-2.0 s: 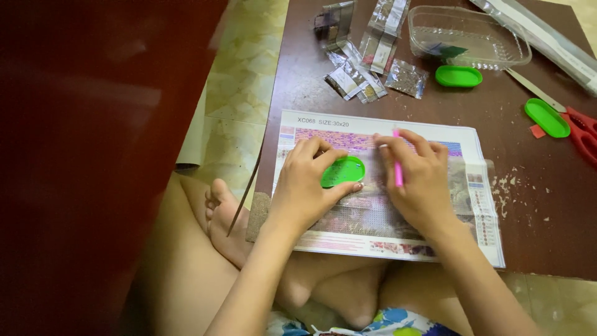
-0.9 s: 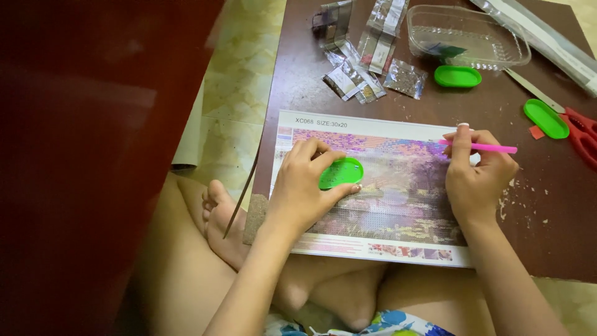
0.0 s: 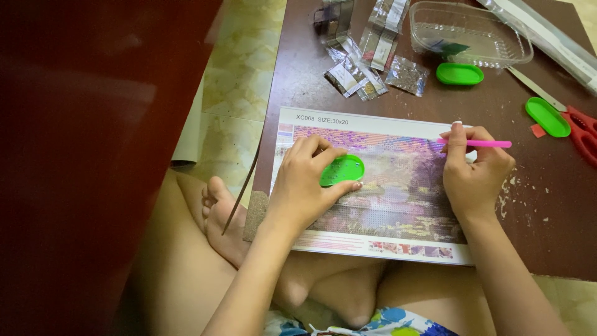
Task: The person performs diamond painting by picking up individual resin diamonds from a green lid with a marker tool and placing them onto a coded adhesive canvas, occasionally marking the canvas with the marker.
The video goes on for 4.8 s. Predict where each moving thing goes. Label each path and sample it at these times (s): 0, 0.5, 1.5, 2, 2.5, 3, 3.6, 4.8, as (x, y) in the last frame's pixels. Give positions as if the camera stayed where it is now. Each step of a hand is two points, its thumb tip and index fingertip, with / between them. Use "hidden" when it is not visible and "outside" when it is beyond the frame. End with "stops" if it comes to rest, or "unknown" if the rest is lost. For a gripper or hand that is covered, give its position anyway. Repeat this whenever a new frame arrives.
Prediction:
pink diamond painting pen: (475, 143) (483, 145) (380, 173) (416, 148) (436, 137) (430, 140) (427, 140) (420, 162)
right hand: (457, 126)/(446, 136) (454, 132)/(448, 130) (353, 170)/(349, 179) (387, 136)/(379, 147) (412, 127)/(403, 139) (404, 130)/(397, 142) (404, 129)/(398, 141) (402, 139)/(391, 139)

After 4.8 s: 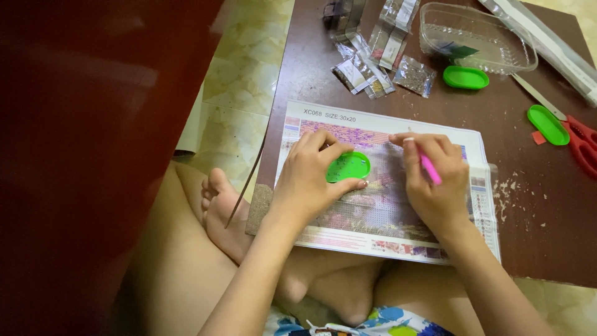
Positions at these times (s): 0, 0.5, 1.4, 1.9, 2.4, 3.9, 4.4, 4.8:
pink diamond painting pen: (425, 161) (414, 160) (386, 165) (382, 165) (442, 142) (442, 141) (415, 155) (388, 151)
left hand: (360, 188)/(351, 153) (360, 189)/(351, 153) (349, 182)/(350, 154) (349, 182)/(350, 154) (358, 188)/(349, 153) (360, 189)/(351, 153) (358, 189)/(350, 155) (354, 183)/(349, 155)
right hand: (409, 138)/(397, 137) (397, 139)/(388, 143) (360, 155)/(355, 167) (356, 155)/(354, 169) (418, 126)/(408, 143) (420, 125)/(410, 141) (391, 141)/(381, 157) (363, 141)/(361, 161)

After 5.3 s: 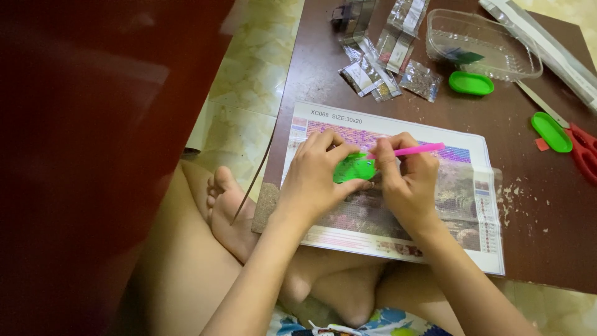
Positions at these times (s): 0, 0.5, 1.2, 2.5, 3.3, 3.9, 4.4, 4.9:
pink diamond painting pen: (406, 151) (465, 142) (451, 143) (391, 154) (431, 151) (457, 146) (454, 145) (447, 165)
right hand: (381, 139)/(375, 158) (442, 128)/(432, 144) (428, 129)/(420, 144) (363, 147)/(363, 159) (400, 137)/(395, 152) (430, 131)/(425, 146) (427, 132)/(424, 147) (424, 140)/(418, 140)

